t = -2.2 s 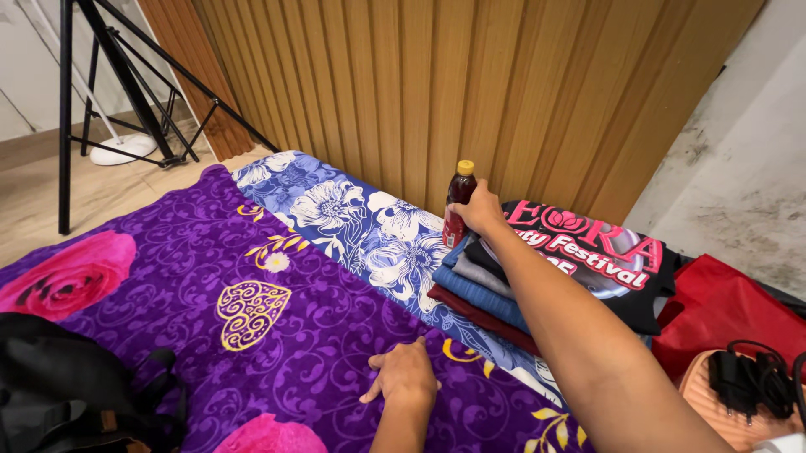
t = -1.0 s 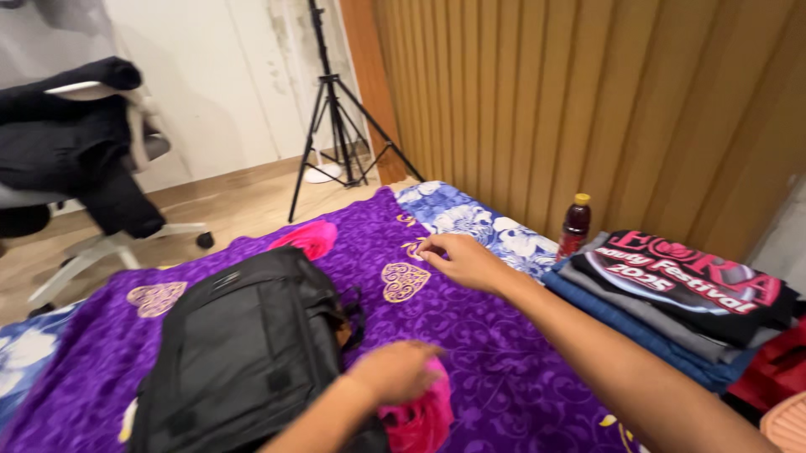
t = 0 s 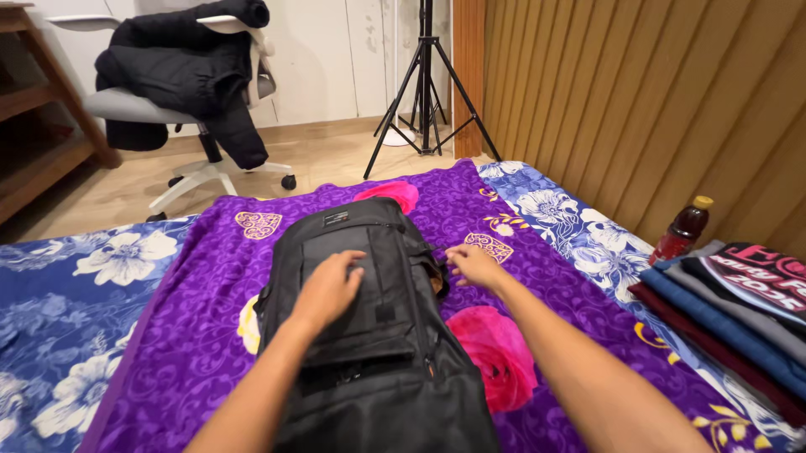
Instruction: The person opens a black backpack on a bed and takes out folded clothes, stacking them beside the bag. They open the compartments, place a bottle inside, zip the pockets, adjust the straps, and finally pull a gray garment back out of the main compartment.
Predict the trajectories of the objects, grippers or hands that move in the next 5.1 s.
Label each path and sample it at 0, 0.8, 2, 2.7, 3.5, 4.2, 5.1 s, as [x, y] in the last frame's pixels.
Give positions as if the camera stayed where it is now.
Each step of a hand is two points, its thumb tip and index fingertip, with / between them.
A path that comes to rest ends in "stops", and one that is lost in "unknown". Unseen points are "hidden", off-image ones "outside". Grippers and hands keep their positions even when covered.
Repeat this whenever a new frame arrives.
black backpack: [365, 333] [356, 317] stops
left hand: [359, 270]/[360, 254] [425, 258]/[421, 239] [425, 259]/[421, 239] [426, 266]/[420, 248] [425, 270]/[420, 253] [426, 265]/[418, 249] [416, 248]/[414, 239]
right hand: [451, 255]/[445, 254] [432, 259]/[427, 252] [432, 256]/[423, 255] [432, 246]/[430, 240] [422, 256]/[431, 253] [427, 227]/[424, 244] [434, 253]/[424, 246]

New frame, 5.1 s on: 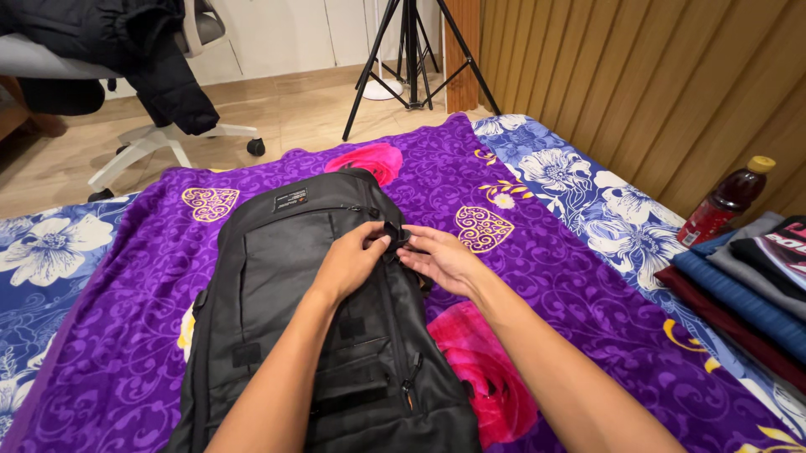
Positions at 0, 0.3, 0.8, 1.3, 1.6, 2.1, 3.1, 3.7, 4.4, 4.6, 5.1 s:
black backpack: [317, 330] [314, 329] [315, 330] [308, 329] [305, 332] [306, 332] [306, 334] [331, 363] stops
left hand: [389, 239]/[387, 225] [390, 237]/[382, 232] [390, 238]/[381, 231] [380, 238]/[377, 228] [366, 242]/[368, 232] [381, 246]/[380, 231] [404, 265]/[400, 240] [294, 257]/[291, 239] [193, 361]/[190, 344] [203, 362]/[208, 347] [178, 399]/[197, 384]
right hand: [414, 239]/[402, 230] [409, 237]/[395, 229] [412, 237]/[399, 229] [423, 244]/[410, 239] [423, 246]/[411, 242] [426, 254]/[417, 251] [460, 275]/[455, 271] [426, 232]/[423, 229] [202, 363]/[200, 339] [179, 365]/[175, 347] [197, 366]/[198, 354]

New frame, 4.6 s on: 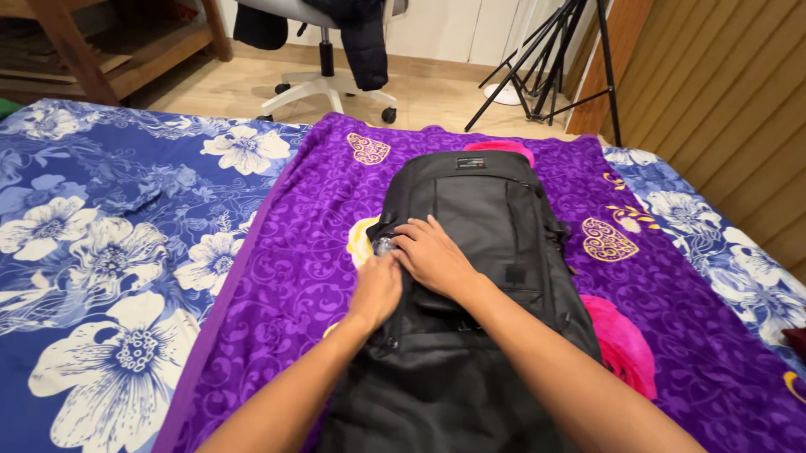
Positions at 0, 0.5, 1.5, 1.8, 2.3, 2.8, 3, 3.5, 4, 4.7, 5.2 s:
black backpack: [463, 312] [463, 312] [475, 285] stops
left hand: [394, 263]/[393, 255] [374, 282]/[380, 278] [364, 231]/[366, 231] [368, 227]/[372, 228] [368, 227]/[376, 226] [371, 223]/[379, 223] [369, 223]/[379, 223] [369, 224]/[376, 229] [373, 223]/[375, 216] [377, 230]/[373, 217] [377, 231]/[374, 217]
right hand: [396, 256]/[392, 243] [401, 262]/[401, 254] [372, 233]/[374, 218] [377, 231]/[376, 218] [376, 226]/[376, 215] [374, 223]/[374, 211] [374, 221]/[374, 210] [375, 221]/[375, 210] [374, 221]/[377, 210] [381, 220]/[389, 218] [384, 219]/[389, 220]

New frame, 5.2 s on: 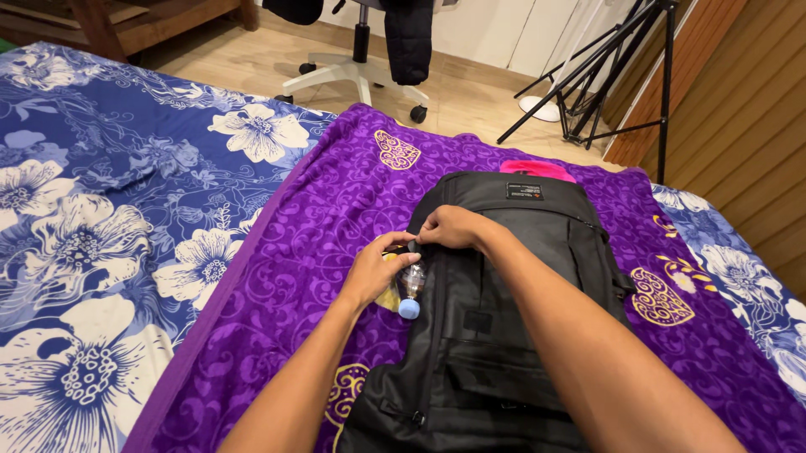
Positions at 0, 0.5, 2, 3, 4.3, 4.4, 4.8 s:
black backpack: [506, 327] [504, 330] [505, 325] [503, 326] [508, 327] [508, 329] [501, 347]
left hand: [415, 258]/[412, 239] [411, 257]/[408, 240] [415, 256]/[411, 236] [409, 253]/[409, 230] [386, 258]/[379, 252] [384, 268]/[379, 275] [420, 291]/[421, 302]
right hand: [420, 240]/[425, 240] [411, 247]/[425, 241] [411, 238]/[417, 240] [414, 227]/[422, 239] [410, 247]/[424, 214] [407, 255]/[425, 208] [433, 324]/[430, 308]

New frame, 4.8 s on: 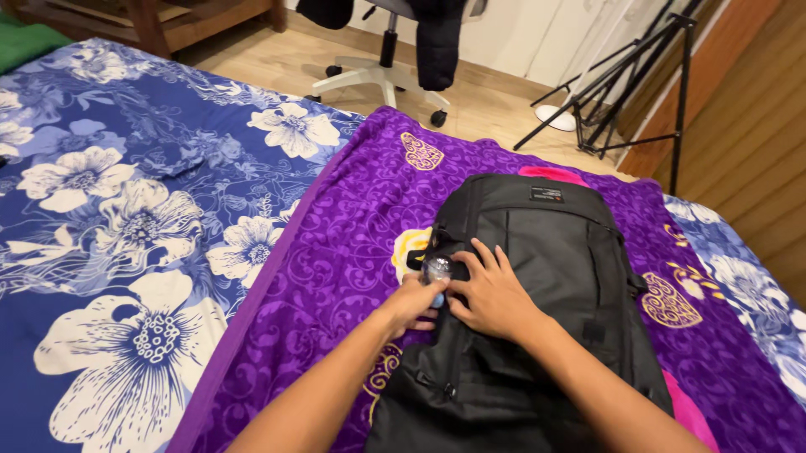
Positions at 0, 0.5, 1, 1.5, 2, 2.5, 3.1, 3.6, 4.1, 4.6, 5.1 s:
clear water bottle with blue cap: [436, 273] [430, 256] [419, 286] [509, 284] [802, 338] outside outside outside outside stops
left hand: [441, 278]/[441, 288] [436, 265]/[411, 260] [429, 203]/[402, 197] [586, 174]/[534, 157] outside outside outside outside outside [530, 241]/[519, 222] [480, 328]/[471, 277]
right hand: [455, 306]/[453, 292] [455, 294]/[460, 287] [455, 308]/[464, 264] [494, 319]/[515, 224] [766, 330]/outside outside outside outside outside [643, 341]/[638, 296] [492, 289]/[489, 254]

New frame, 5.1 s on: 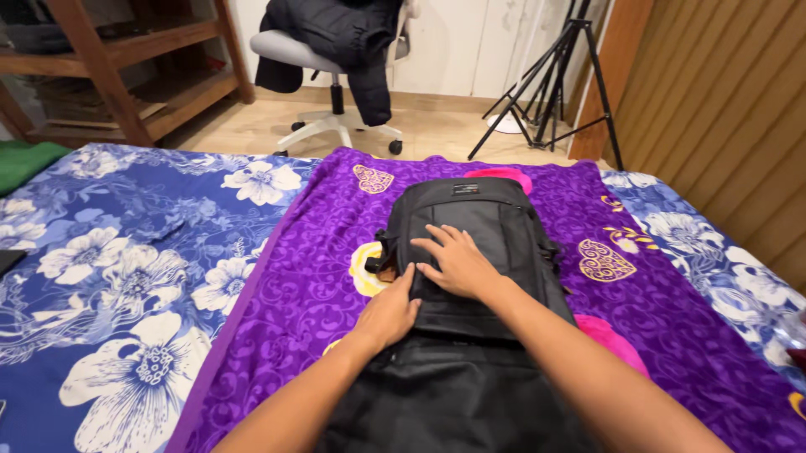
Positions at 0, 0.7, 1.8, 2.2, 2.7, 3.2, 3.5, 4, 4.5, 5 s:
black backpack: [463, 317] [463, 317] [465, 300] [466, 301] [467, 301] [464, 302] [464, 301] [471, 299] stops
left hand: [417, 301]/[406, 263] [374, 258]/[372, 244] [387, 235]/[382, 206] [395, 227]/[388, 213] [394, 229]/[382, 213] [392, 233]/[385, 217] [390, 231]/[383, 214] [379, 232]/[376, 216] [379, 232]/[375, 220] [374, 241]/[376, 235]
right hand: [421, 267]/[415, 240] [413, 260]/[411, 254] [394, 228]/[394, 213] [400, 228]/[397, 217] [402, 225]/[401, 224] [404, 227]/[409, 226] [398, 226]/[405, 219] [389, 220]/[403, 220] [389, 221]/[398, 224] [374, 234]/[384, 221]

